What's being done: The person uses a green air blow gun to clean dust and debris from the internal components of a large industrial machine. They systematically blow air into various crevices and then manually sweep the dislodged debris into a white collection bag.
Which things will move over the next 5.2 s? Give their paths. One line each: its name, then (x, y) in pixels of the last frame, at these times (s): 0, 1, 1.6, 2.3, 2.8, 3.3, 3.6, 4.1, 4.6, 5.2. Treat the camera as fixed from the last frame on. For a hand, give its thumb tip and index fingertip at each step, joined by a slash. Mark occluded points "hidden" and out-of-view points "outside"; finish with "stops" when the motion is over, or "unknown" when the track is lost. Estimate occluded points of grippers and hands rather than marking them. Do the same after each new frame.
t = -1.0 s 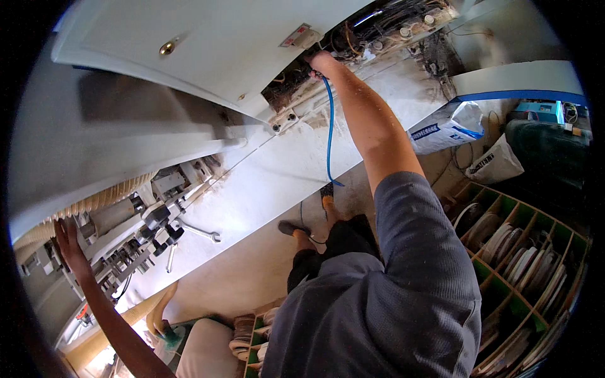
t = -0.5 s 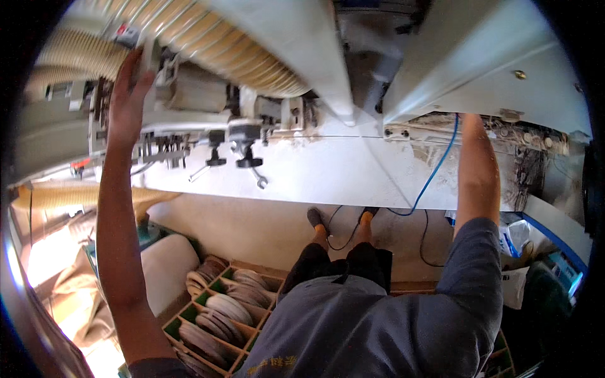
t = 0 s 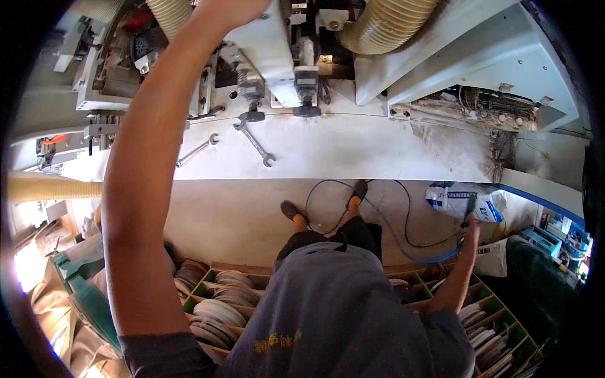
green air blow gun: (470, 208) (332, 91) (330, 74) (357, 118) (341, 111) (368, 76) (334, 78) (307, 114) (288, 60) (186, 143)
blue air hose: (416, 260) (353, 158) (337, 155) (370, 219) (361, 216) (337, 165) (324, 169) (314, 209) (323, 177) (250, 217)
left hand: outside outside outside outside outside outside outside outside outside (193, 152)/(198, 139)
right hand: (469, 200)/(462, 204) (329, 90)/(330, 97) (330, 84)/(329, 82) (360, 149)/(360, 129) (351, 132)/(357, 112) (370, 86)/(363, 83) (343, 84)/(333, 84) (313, 145)/(324, 115) (295, 83)/(301, 67) (211, 143)/(184, 103)

